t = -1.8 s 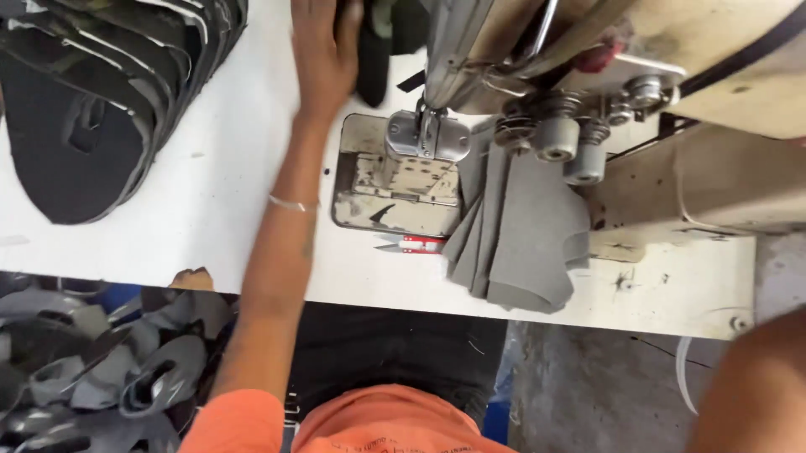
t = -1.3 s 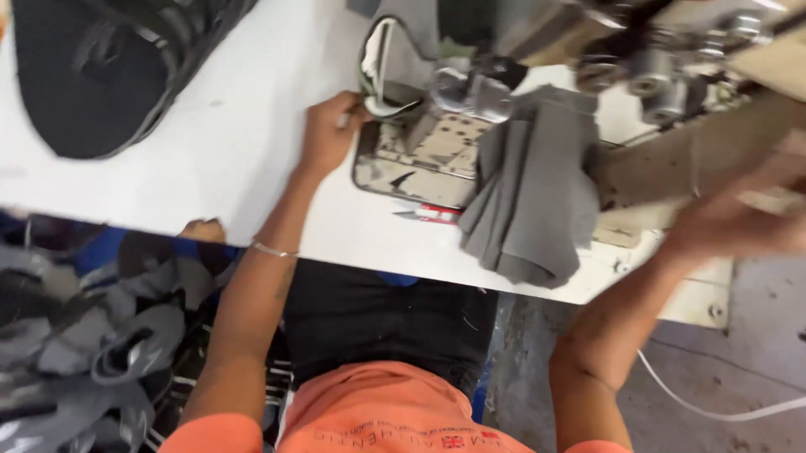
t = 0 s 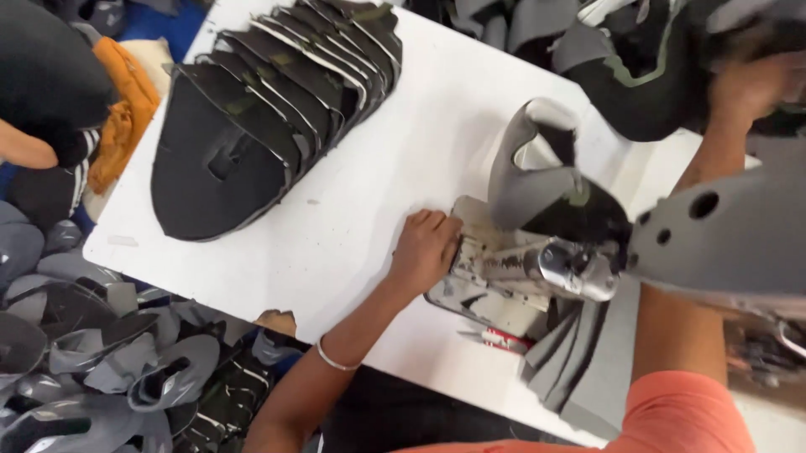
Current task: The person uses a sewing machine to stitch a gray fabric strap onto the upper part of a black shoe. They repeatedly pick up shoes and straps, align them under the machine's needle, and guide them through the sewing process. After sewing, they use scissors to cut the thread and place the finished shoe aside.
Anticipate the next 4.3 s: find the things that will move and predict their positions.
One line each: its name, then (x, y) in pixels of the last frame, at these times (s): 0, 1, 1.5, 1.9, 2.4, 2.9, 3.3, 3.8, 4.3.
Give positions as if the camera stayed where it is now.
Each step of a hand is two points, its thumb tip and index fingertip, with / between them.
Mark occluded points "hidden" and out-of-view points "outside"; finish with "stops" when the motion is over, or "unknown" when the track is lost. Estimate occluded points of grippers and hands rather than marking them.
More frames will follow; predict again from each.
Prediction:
black shoe upper with green trim: (220, 164) (220, 164) (210, 192) (339, 304) (385, 317) (416, 309) (406, 301) (411, 313) (412, 302)
gray fabric strap: (607, 365) (607, 365) (628, 340) (635, 354) (655, 361) (645, 364) (639, 362) (660, 410) (399, 416)
left hand: (450, 243)/(457, 233) (437, 252)/(442, 244) (243, 246)/(214, 195) (346, 370)/(330, 323) (335, 365)/(325, 321) (386, 355)/(378, 316) (375, 350)/(372, 323) (383, 362)/(377, 331) (373, 385)/(386, 360)
right hand: (721, 63)/(743, 69) (628, 292)/(653, 311) (646, 311)/(664, 311) (628, 322)/(665, 329) (651, 338)/(675, 333) (649, 327)/(676, 343) (643, 340)/(664, 335) (697, 387)/(704, 381) (413, 415)/(409, 398)

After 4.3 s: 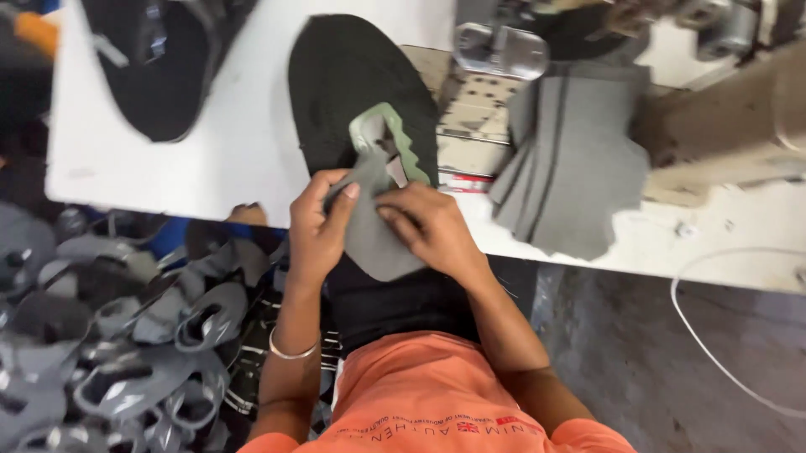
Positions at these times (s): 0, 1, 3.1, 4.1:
black shoe upper with green trim: (363, 113) (355, 131) outside (403, 57)
gray fabric strap: (378, 220) (375, 220) (413, 89) (457, 160)
left hand: (341, 194)/(353, 177) (367, 197)/(356, 194) (470, 56)/outside (445, 93)/(452, 53)
right hand: (393, 219)/(383, 202) (397, 204)/(381, 169) unknown

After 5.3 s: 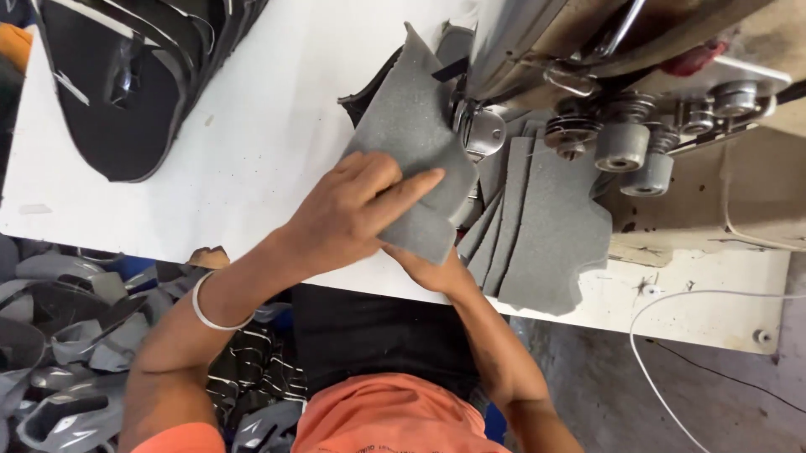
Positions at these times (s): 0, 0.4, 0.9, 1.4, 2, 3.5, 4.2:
black shoe upper with green trim: (371, 101) (359, 80) (347, 212) (385, 198) (394, 181) (416, 175) (354, 138)
gray fabric strap: (413, 145) (400, 115) (388, 114) (397, 99) (395, 91) (407, 152) (407, 118)
left hand: (405, 230)/(437, 175) (375, 173)/(423, 148) (373, 174)/(421, 135) (424, 127)/(425, 107) (418, 129)/(417, 116) (433, 206)/(438, 188) (432, 179)/(441, 157)
right hand: (384, 244)/(386, 212) (350, 192)/(352, 174) (374, 193)/(369, 186) (383, 192)/(438, 135) (418, 172)/(402, 168) (460, 212)/(458, 217) (418, 198)/(426, 170)

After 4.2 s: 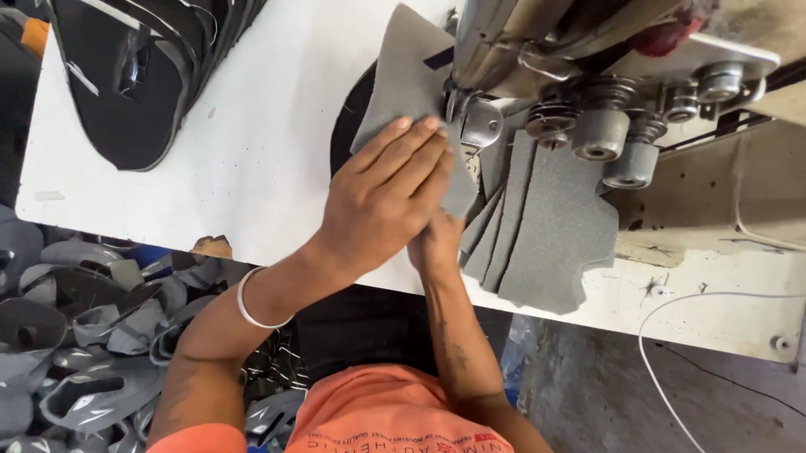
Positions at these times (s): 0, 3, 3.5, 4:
black shoe upper with green trim: (359, 126) outside (416, 2) outside
gray fabric strap: (413, 107) hidden outside outside
left hand: (436, 169)/(446, 148) outside (374, 23)/outside (368, 23)/outside

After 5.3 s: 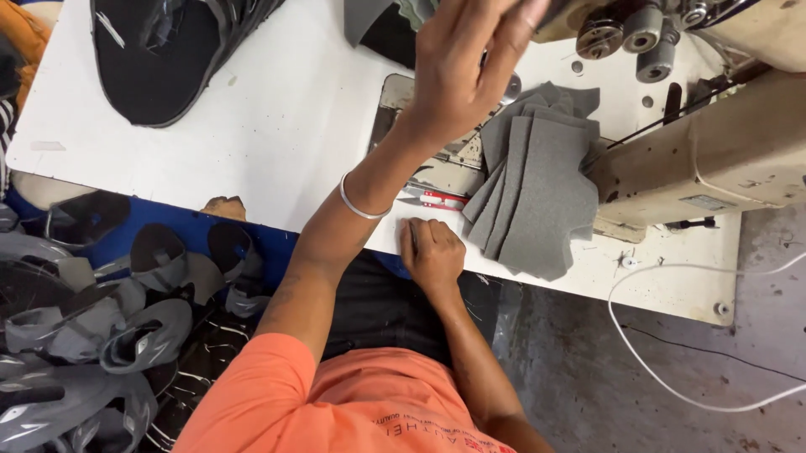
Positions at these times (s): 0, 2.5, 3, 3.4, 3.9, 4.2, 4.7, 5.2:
right hand: (406, 224)/(412, 225) (404, 220)/(412, 223) (406, 220)/(414, 222) (409, 218)/(417, 221) (482, 164)/(491, 140) (489, 138)/(491, 123) (485, 166)/(480, 166) (520, 104)/(522, 90)

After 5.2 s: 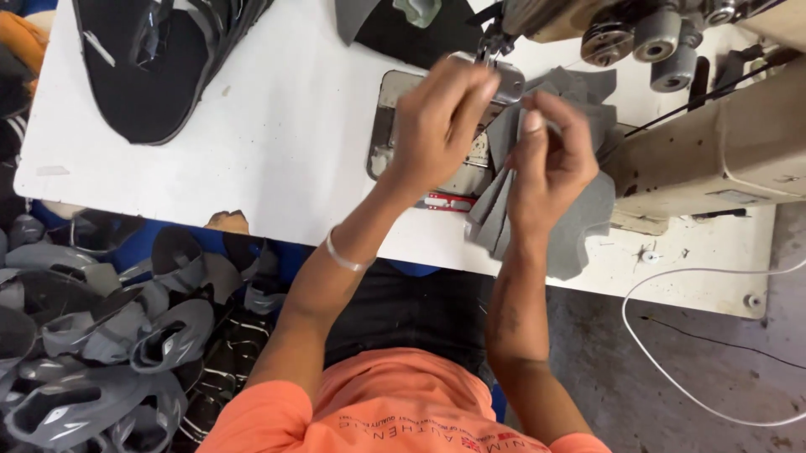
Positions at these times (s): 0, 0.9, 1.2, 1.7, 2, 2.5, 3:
red thread snips: (446, 201) (446, 201) (433, 196) (480, 228) (445, 260) (452, 230) (446, 200)
left hand: (488, 86)/(490, 82) (403, 263)/(408, 258) (398, 266)/(401, 261) (412, 219)/(407, 220) (437, 193)/(435, 189) (436, 210)/(436, 203) (466, 206)/(460, 201)
right hand: (539, 113)/(542, 95) (470, 313)/(458, 306) (442, 214)/(446, 199) (489, 219)/(482, 225) (466, 242)/(429, 257) (468, 206)/(450, 242) (458, 215)/(484, 189)

